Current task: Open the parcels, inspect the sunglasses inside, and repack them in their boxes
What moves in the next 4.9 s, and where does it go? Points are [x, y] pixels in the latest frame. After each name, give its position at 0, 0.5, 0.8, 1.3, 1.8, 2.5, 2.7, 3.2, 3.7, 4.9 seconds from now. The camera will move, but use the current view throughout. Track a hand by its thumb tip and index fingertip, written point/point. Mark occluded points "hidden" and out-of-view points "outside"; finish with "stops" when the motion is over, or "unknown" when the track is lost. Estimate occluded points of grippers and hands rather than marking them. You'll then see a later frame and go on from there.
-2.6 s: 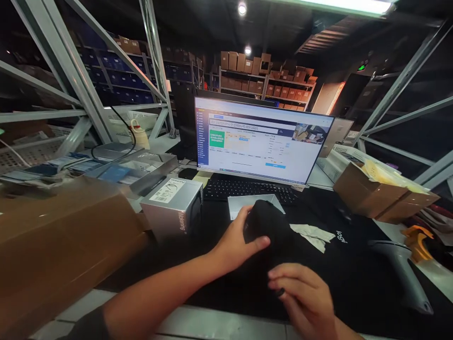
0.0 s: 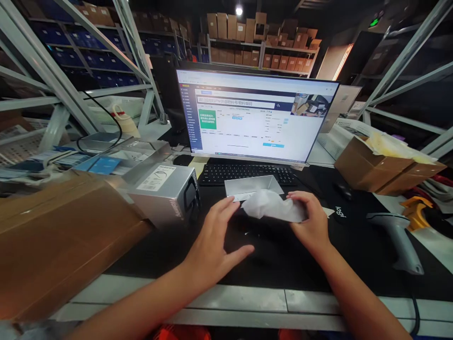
white protective sleeve: [270, 206] [249, 207] [245, 206] [247, 216] [244, 196] [255, 232] [258, 227] stops
gray drawstring pouch: [297, 211] [284, 216] [276, 221] [277, 230] [309, 192] [257, 211] [259, 203] [251, 202] [203, 228] hidden
black sunglasses: hidden hidden hidden hidden hidden hidden hidden [292, 202] [286, 197] [268, 186]
left hand: [247, 246]/[242, 208] [235, 216]/[229, 199] [231, 212]/[225, 197] [222, 205]/[226, 197] [214, 199]/[220, 196] [243, 238]/[247, 229] [231, 216]/[221, 203] [207, 205]/[211, 207] [197, 244]/[201, 237] [254, 201]/[259, 197]
right hand: [289, 213]/[289, 200] [282, 223]/[281, 195] [278, 219]/[276, 205] [271, 232]/[271, 214] [322, 199]/[327, 189] [283, 213]/[287, 207] [286, 211]/[289, 206] [305, 199]/[304, 200] [309, 199]/[310, 195] [280, 176]/[273, 173]

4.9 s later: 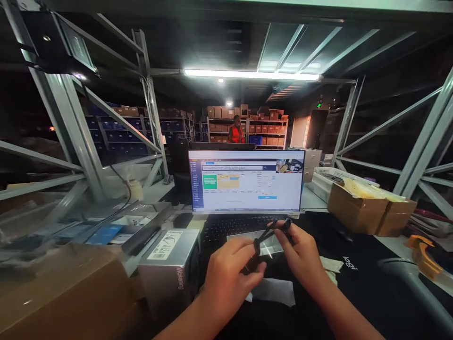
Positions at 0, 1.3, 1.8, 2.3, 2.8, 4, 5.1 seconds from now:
black sunglasses: [269, 241] [236, 226] [270, 229] [257, 242] [264, 239] [264, 257] [261, 261]
pale cleaning cloth: [331, 268] [331, 268] [331, 268] [331, 268] [331, 268] [316, 262] [288, 256]
left hand: [259, 258]/[263, 254] [240, 231]/[239, 234] [274, 278]/[269, 256] [246, 228]/[252, 228] [242, 235]/[242, 219] [246, 254]/[251, 237] [255, 257]/[259, 249]
right hand: [277, 230]/[272, 228] [273, 269]/[263, 252] [296, 230]/[291, 231] [284, 238]/[278, 243] [298, 229]/[290, 230] [303, 238]/[307, 240] [297, 269]/[295, 280]

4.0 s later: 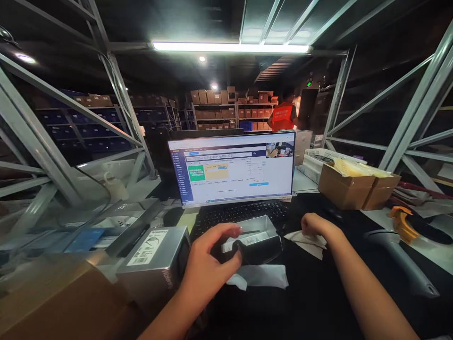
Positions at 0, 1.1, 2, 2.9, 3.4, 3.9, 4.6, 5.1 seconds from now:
black sunglasses: [253, 250] [252, 253] [254, 259] [255, 249] [246, 250] [262, 242] [257, 240] [244, 251]
pale cleaning cloth: [307, 243] [278, 250] [287, 248] [273, 255] [266, 257] [280, 239] [276, 235] [250, 230]
left hand: [235, 249]/[239, 230] [245, 250]/[249, 242] [241, 252]/[247, 247] [241, 247]/[245, 241] [236, 246]/[241, 240] [241, 254]/[253, 241] [244, 252]/[251, 236] [237, 251]/[245, 231]
right hand: [294, 221]/[298, 223] [288, 261]/[286, 271] [291, 227]/[299, 231] [262, 252]/[281, 231] [259, 275]/[281, 260] [277, 237]/[296, 236] [280, 229]/[293, 228] [265, 261]/[248, 240]

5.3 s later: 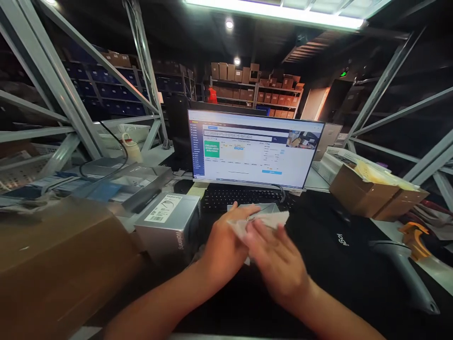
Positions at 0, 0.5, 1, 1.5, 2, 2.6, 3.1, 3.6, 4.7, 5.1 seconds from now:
black sunglasses: [255, 221] [258, 234] [260, 226] [271, 241] [275, 234] [276, 231] [259, 222] [256, 233] [258, 236] [256, 215]
pale cleaning cloth: [260, 223] [267, 214] [274, 213] [282, 235] [273, 230] [290, 230] [300, 263] [269, 232] [279, 253] [284, 227]
left hand: [256, 228]/[264, 215] [253, 224]/[264, 210] [252, 223]/[261, 200] [269, 237]/[270, 200] [263, 237]/[274, 206] [259, 232]/[262, 202] [238, 218]/[251, 190] [245, 231]/[268, 212] [247, 230]/[262, 225] [238, 222]/[246, 198]
right hand: [265, 252]/[248, 234] [277, 235]/[261, 222] [287, 220]/[278, 206] [268, 251]/[273, 241] [268, 236]/[266, 232] [285, 234]/[277, 227] [312, 264]/[302, 263] [285, 241]/[272, 235] [271, 256]/[287, 254] [282, 231]/[293, 231]

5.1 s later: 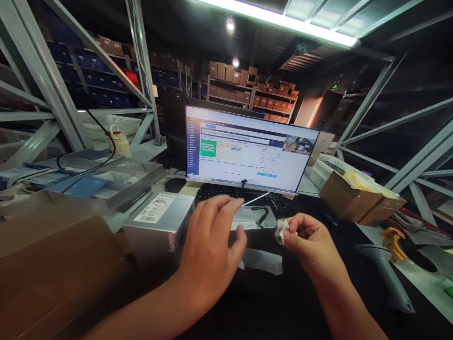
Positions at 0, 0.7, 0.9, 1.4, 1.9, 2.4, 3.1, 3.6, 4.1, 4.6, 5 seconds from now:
black sunglasses: [255, 217] [259, 204] [264, 205] [276, 221] [270, 212] [276, 217] [268, 209] [282, 216] [274, 219] [275, 234] [280, 235]
pale cleaning cloth: [282, 230] [264, 249] [263, 249] [300, 215] [272, 232] [295, 223] [266, 235] [301, 213] [283, 226] [286, 240] [308, 232]
left hand: [236, 224]/[246, 200] [257, 246]/[256, 218] [256, 242]/[263, 220] [257, 257]/[274, 231] [259, 252]/[269, 222] [261, 258]/[276, 227] [259, 253]/[268, 222] [258, 252]/[277, 227] [252, 246]/[272, 228] [260, 243]/[276, 238] [260, 243]/[268, 245]
right hand: [280, 235]/[290, 235] [260, 250]/[270, 254] [260, 253]/[272, 255] [303, 209]/[302, 207] [277, 234]/[274, 229] [295, 218]/[289, 211] [265, 236]/[262, 243] [297, 209]/[293, 203] [280, 225]/[276, 230] [281, 238]/[278, 229] [310, 224]/[303, 221]

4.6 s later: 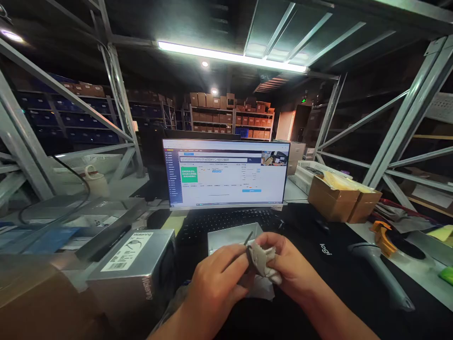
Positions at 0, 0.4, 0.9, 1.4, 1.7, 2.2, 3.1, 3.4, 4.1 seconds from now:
black sunglasses: [255, 255] [260, 254] [261, 254] [256, 249] [254, 254] [255, 251] [255, 250] [236, 247] [251, 242]
pale cleaning cloth: [263, 260] [280, 247] [276, 248] [275, 237] [269, 261] [273, 237] [277, 227] [278, 222] [278, 213]
left hand: [242, 268]/[256, 259] [242, 268]/[249, 269] [248, 272]/[252, 267] [243, 263]/[248, 260] [246, 270]/[250, 266] [245, 261]/[246, 263] [238, 263]/[247, 258] [241, 262]/[249, 257] [237, 259]/[245, 257]
right hand: [256, 259]/[257, 249] [278, 239]/[277, 236] [277, 245]/[270, 238] [271, 227]/[268, 225] [260, 254]/[258, 253] [273, 229]/[269, 227] [286, 227]/[279, 218] unknown

